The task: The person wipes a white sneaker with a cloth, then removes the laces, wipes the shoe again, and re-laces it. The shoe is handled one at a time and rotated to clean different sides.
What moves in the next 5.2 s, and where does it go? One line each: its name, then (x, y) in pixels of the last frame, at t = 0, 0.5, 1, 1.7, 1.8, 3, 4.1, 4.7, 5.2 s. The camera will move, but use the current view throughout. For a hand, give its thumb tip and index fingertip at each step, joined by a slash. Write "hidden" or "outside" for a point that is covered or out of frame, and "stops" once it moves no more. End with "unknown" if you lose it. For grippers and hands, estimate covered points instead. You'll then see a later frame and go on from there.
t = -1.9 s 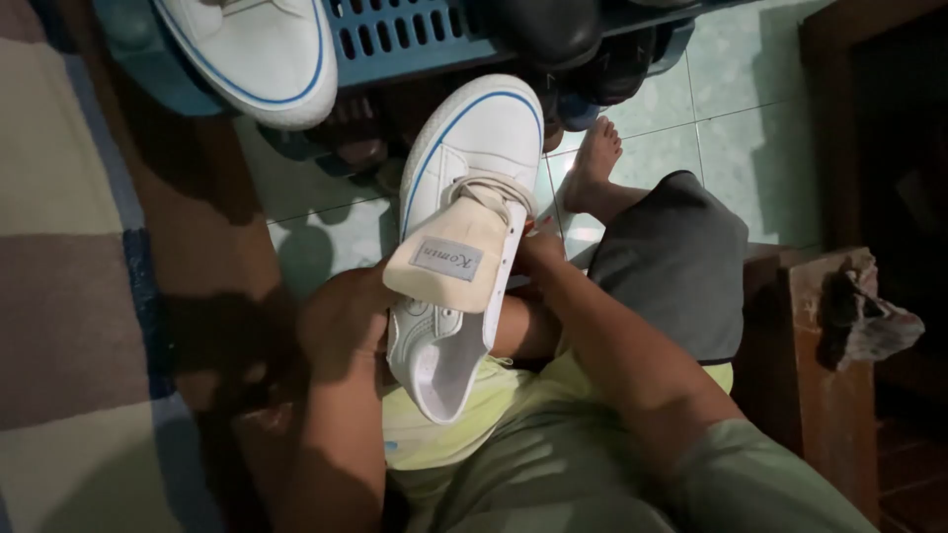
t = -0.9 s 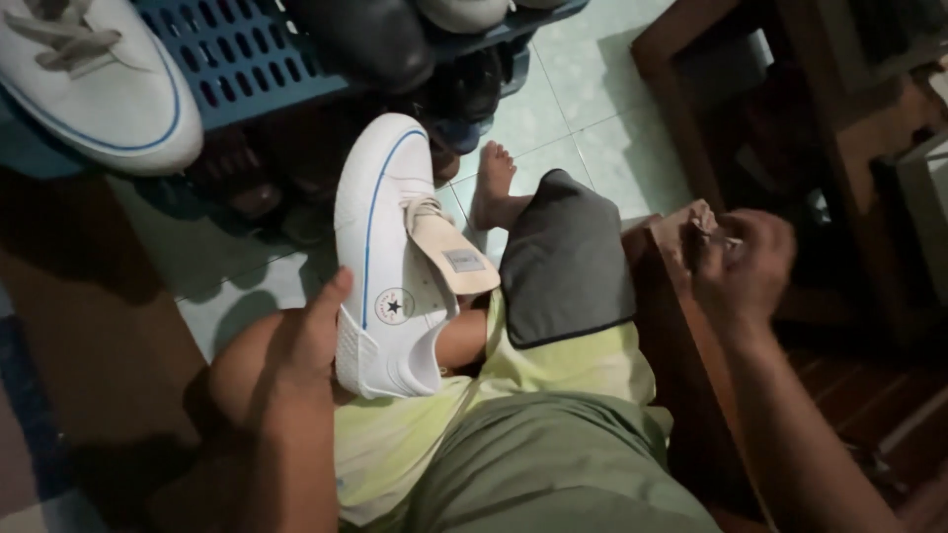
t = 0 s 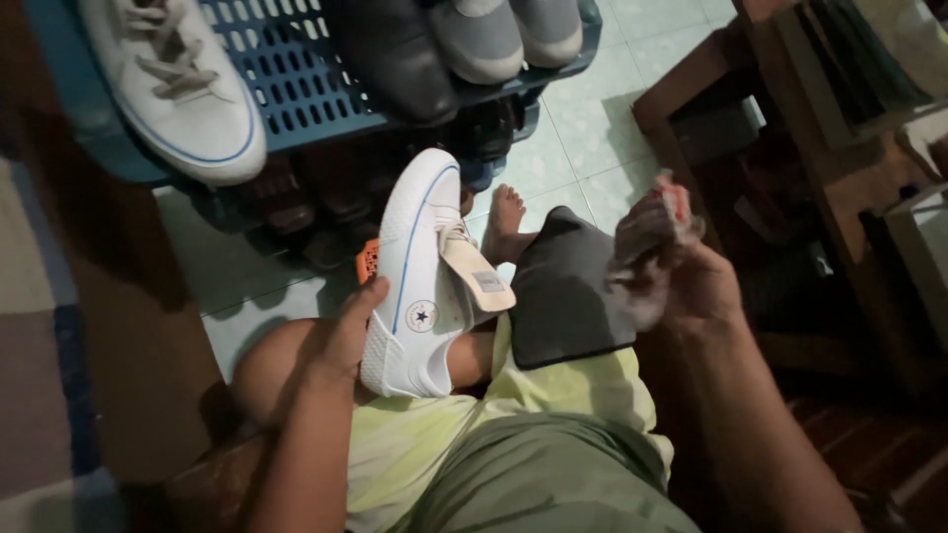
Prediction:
white sneaker with blue stripe: (419, 278) (413, 282) (424, 306) (413, 287) (409, 291) (429, 286) (446, 242) (413, 285) (412, 264)
small grey-pink wiping cloth: (652, 249) (524, 258) (410, 219) (407, 237) (397, 248) (406, 245) (360, 326) (390, 290) (415, 308)
left hand: (404, 275)/(413, 283) (398, 278)/(414, 261) (433, 281)/(416, 253) (401, 285)/(405, 253) (405, 281)/(409, 248) (412, 272)/(420, 244) (429, 256)/(441, 244) (409, 273)/(436, 242) (404, 271)/(411, 246)
right hand: (664, 234)/(671, 248) (556, 232)/(550, 226) (443, 190)/(451, 169) (426, 288)/(419, 259) (421, 277)/(412, 244) (432, 259)/(432, 235) (412, 377)/(408, 365) (442, 279)/(441, 265) (449, 317)/(462, 313)

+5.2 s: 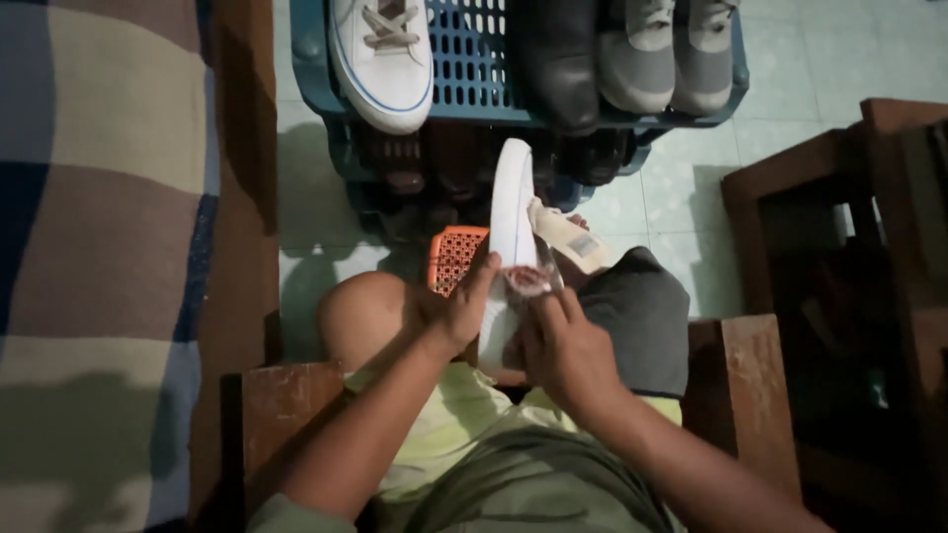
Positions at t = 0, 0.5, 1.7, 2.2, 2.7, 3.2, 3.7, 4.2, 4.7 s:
white sneaker with blue stripe: (515, 252) (525, 271) (527, 331) (523, 339) (526, 305) (546, 323) (535, 329) (537, 317) (524, 304)
small grey-pink wiping cloth: (529, 284) (531, 332) (571, 221) (555, 232) (623, 243) (614, 223) (569, 227) (594, 203) (615, 251)
left hand: (512, 254)/(515, 237) (498, 266)/(523, 281) (515, 272)/(547, 303) (523, 278)/(552, 311) (492, 269)/(532, 283) (525, 280)/(572, 296) (526, 283)/(561, 304) (515, 283)/(539, 292) (487, 259)/(546, 268)
right hand: (529, 312)/(544, 311) (560, 339)/(549, 343) (592, 258)/(566, 250) (577, 277)/(555, 269) (640, 248)/(635, 224) (615, 254)/(622, 218) (575, 259)/(557, 236) (587, 244)/(579, 213) (632, 265)/(616, 261)

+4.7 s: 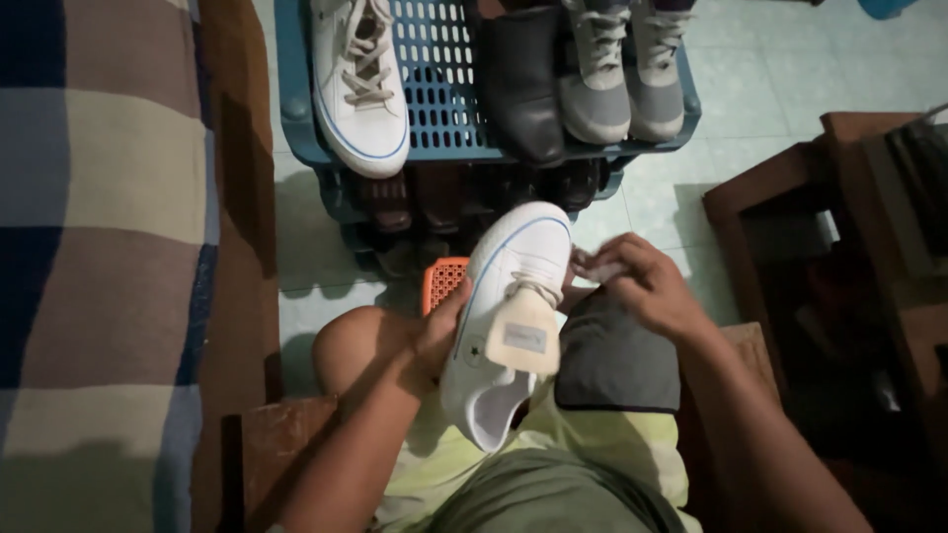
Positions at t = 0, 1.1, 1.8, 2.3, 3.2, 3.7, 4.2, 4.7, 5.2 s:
white sneaker with blue stripe: (507, 323) (510, 286) (512, 354) (575, 312) (683, 324) (677, 316) (657, 308) (670, 313) (672, 303)
small grey-pink wiping cloth: (590, 266) hidden (597, 355) (640, 325) (734, 350) (693, 334) (675, 330) (721, 281) (685, 320)
left hand: (468, 283)/(525, 287) (468, 279)/(476, 277) (496, 308)/(505, 319) (510, 313)/(515, 314) (664, 351)/(663, 328) (653, 356)/(666, 321) (617, 344)/(632, 303) (625, 278)/(660, 296) (623, 283)/(656, 295)
right hand: (606, 279)/(592, 276) (404, 437)/(388, 337) (575, 306)/(570, 288) (626, 273)/(632, 305) (731, 290)/(729, 332) (696, 338)/(701, 321) (671, 360)/(675, 334) (713, 303)/(716, 288) (691, 346)/(687, 317)

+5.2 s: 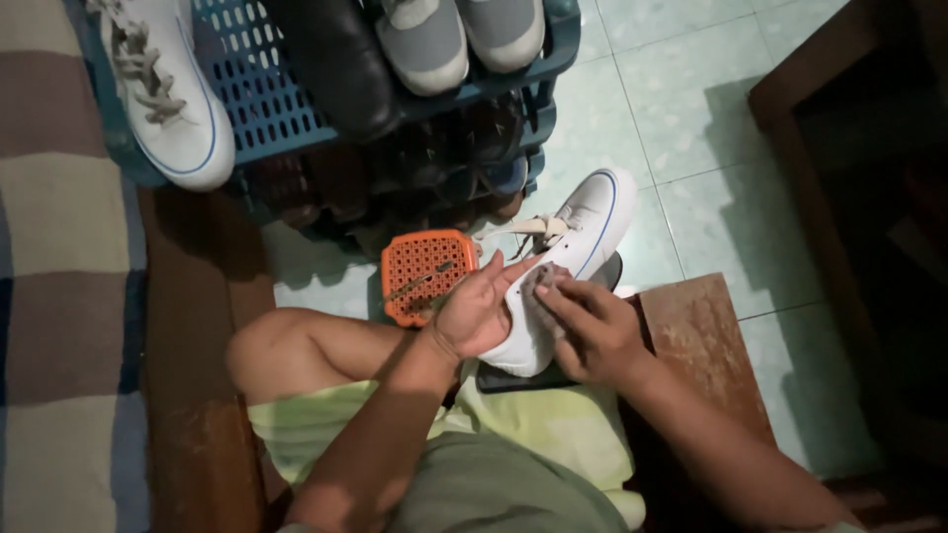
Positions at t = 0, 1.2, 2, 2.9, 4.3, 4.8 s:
white sneaker with blue stripe: (566, 264) (557, 260) (546, 281) (554, 281) (592, 228) (627, 189)
small grey-pink wiping cloth: (548, 290) (545, 266) (580, 221) (622, 197) (589, 299) (576, 300)
left hand: (496, 250)/(551, 256) (487, 244)/(547, 252) (481, 243)/(548, 252) (529, 300)/(545, 253) (508, 262)/(569, 247) (359, 236)/(395, 216)
right hand: (561, 319)/(544, 287) (557, 292)/(530, 271) (599, 248)/(572, 226) (618, 244)/(607, 214) (587, 236)/(629, 219) (626, 256)/(683, 219)

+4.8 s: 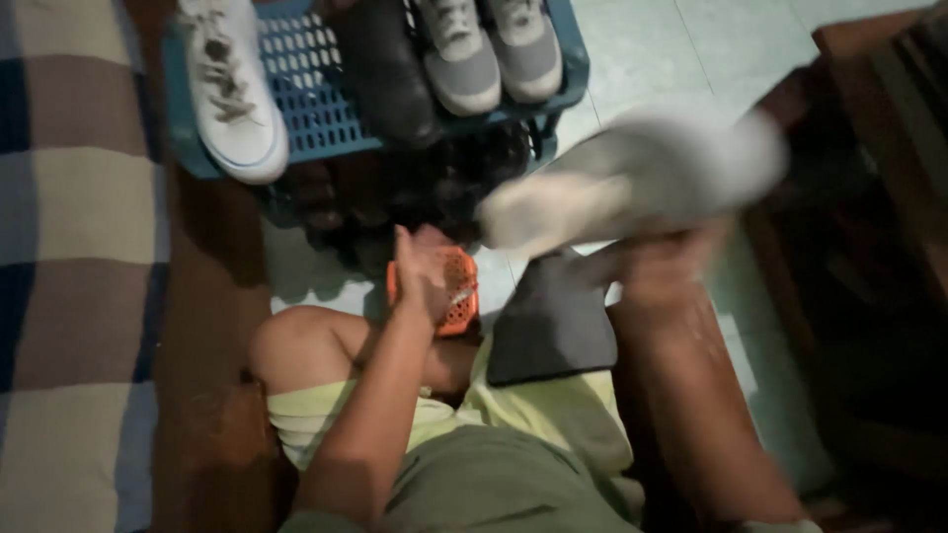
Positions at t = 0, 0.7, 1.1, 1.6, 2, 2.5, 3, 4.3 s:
white sneaker with blue stripe: (644, 178) (439, 231) (442, 224) (457, 221) (471, 239) (463, 233) (464, 250) (450, 252)
small grey-pink wiping cloth: (600, 269) (514, 296) (519, 302) (527, 297) (574, 277) (581, 276) (499, 332) (493, 343)
left hand: (392, 227)/(421, 215) (324, 228)/(325, 213) (292, 208)/(343, 196) (360, 228)/(370, 248) (366, 299)/(344, 213) (417, 290)/(391, 252) (441, 295)/(399, 273) (450, 298)/(420, 287)
right hand: (644, 230)/(687, 202) (518, 245)/(516, 203) (502, 284)/(520, 199) (530, 248)/(535, 202) (577, 188)/(538, 230) (581, 201)/(534, 237) (472, 281)/(491, 296) (486, 297)/(489, 302)

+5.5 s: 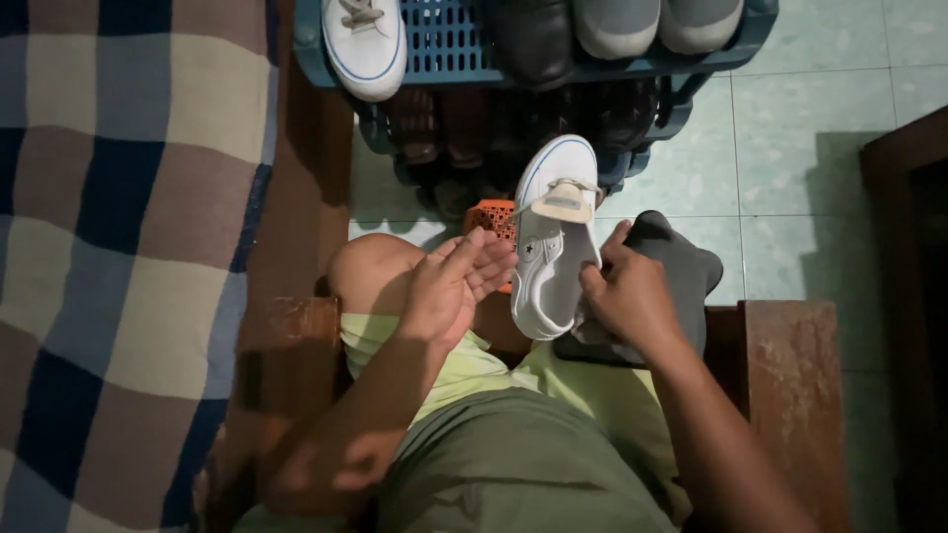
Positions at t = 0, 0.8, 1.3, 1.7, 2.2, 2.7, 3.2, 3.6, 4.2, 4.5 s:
white sneaker with blue stripe: (554, 237) (566, 257) (534, 244) (536, 250) (545, 240) (538, 212) (555, 225) (571, 221) (548, 213) (508, 202)
small grey-pink wiping cloth: (595, 329) (601, 288) (558, 353) (541, 359) (558, 321) (577, 294) (549, 282) (575, 262) (611, 233) (543, 283)
left hand: (481, 233)/(494, 233) (553, 347)/(551, 329) (544, 327)/(529, 323) (543, 301)/(540, 281) (544, 261)/(545, 250) (545, 252)/(548, 235) (543, 233)/(546, 222) (544, 220)/(547, 212) (523, 211)/(525, 215) (470, 178)/(477, 184)
right hand: (588, 270)/(594, 270) (605, 255)/(611, 250) (594, 354)/(575, 348) (561, 364)/(555, 357) (578, 353)/(573, 333) (598, 305)/(590, 287) (556, 296)/(551, 293) (569, 275)/(567, 269) (611, 271)/(622, 251) (555, 302)/(555, 281)

